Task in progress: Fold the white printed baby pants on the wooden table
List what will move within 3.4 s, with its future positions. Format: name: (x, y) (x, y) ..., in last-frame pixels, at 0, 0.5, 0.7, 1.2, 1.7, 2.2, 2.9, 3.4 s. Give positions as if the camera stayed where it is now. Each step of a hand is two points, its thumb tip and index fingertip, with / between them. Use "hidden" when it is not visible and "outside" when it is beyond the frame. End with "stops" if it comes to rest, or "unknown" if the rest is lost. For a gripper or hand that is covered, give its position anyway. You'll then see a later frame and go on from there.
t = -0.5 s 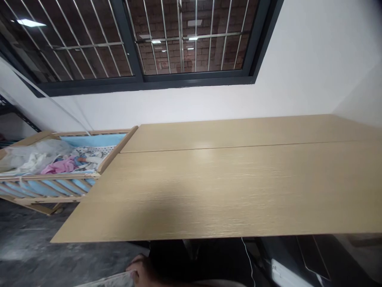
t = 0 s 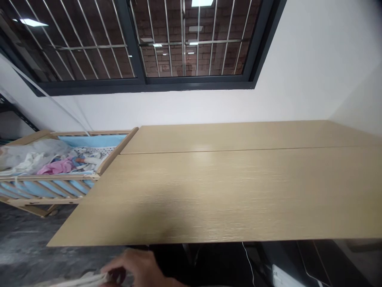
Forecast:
white printed baby pants: (84, 281) (157, 204) (172, 194) (180, 182) (183, 183) (180, 184) (156, 195) (143, 202)
right hand: outside/(99, 274) (200, 168)/(197, 163) (203, 153)/(200, 150) (199, 153)/(196, 151) (198, 153)/(198, 153) (196, 155)/(198, 155) (175, 149)/(175, 148) unknown

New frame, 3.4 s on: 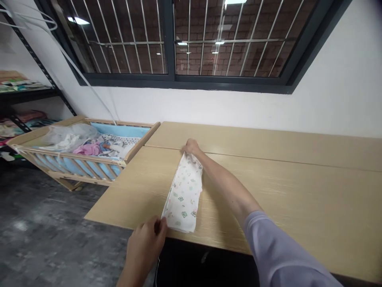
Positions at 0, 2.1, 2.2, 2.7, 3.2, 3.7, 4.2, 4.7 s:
white printed baby pants: (184, 194) (212, 187) (219, 180) (201, 175) (206, 168) (206, 168) (202, 171) (209, 174)

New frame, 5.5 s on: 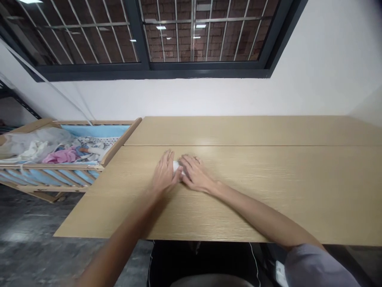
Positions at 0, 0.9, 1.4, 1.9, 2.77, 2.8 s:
white printed baby pants: (177, 167) (182, 170) (181, 164) (183, 176) stops
left hand: (180, 167)/(173, 153) (181, 184)/(175, 168) (173, 170)/(167, 163) (176, 182)/(170, 179) (196, 203)/(186, 186) (196, 203)/(185, 186)
right hand: (182, 173)/(180, 159) (191, 183)/(186, 162) (186, 152)/(187, 144) (182, 164)/(181, 159) (180, 170)/(171, 162) (180, 170)/(171, 161)

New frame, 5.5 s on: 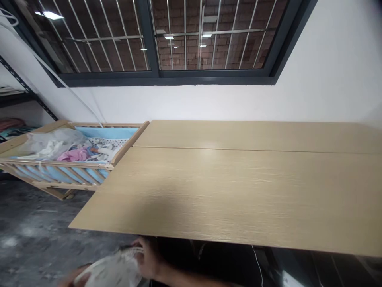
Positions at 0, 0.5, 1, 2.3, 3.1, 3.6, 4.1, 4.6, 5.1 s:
white printed baby pants: (113, 269) (86, 276) (182, 210) (190, 180) (172, 188) (164, 193) (165, 184) (165, 184) (171, 183)
right hand: (138, 261)/(130, 246) (125, 286)/(120, 283) (206, 176)/(202, 174) (205, 151)/(207, 152) (188, 143)/(188, 143) (167, 149)/(169, 147) (158, 218)/(148, 202) (174, 157)/(172, 151) (178, 240)/(166, 224)

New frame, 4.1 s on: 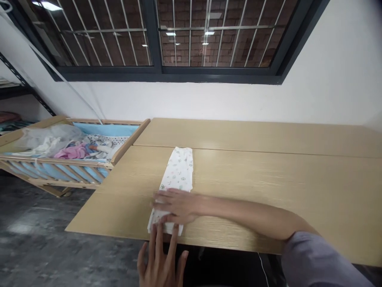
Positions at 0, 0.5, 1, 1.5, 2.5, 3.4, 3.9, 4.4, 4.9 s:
white printed baby pants: (176, 183) (176, 183) (179, 187) (191, 202) (184, 165) (184, 165) (190, 179) (189, 172) (190, 173)
left hand: (176, 249)/(176, 229) (176, 248)/(178, 227) (163, 241)/(168, 226) (169, 258)/(188, 250) (189, 203)/(184, 195) (174, 199)/(178, 194) (175, 197)/(175, 201) (175, 163)/(175, 164) (194, 181)/(186, 166)
right hand: (162, 222)/(151, 204) (176, 157)/(174, 150) (184, 247)/(171, 229) (215, 254)/(198, 244) (175, 188)/(164, 177) (180, 170)/(175, 158) (204, 192)/(201, 195) (198, 162)/(196, 158) (191, 183)/(187, 165)

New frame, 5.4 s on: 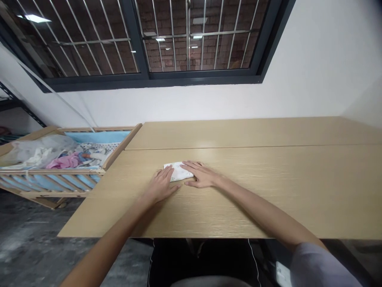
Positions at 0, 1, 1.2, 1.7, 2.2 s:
left hand: (179, 184)/(176, 169) (173, 181)/(169, 177) (183, 198)/(179, 180) (192, 204)/(184, 192) (185, 200)/(183, 187)
right hand: (186, 184)/(181, 165) (180, 162)/(181, 157) (177, 177)/(173, 161) (176, 192)/(165, 184) (177, 166)/(172, 158)

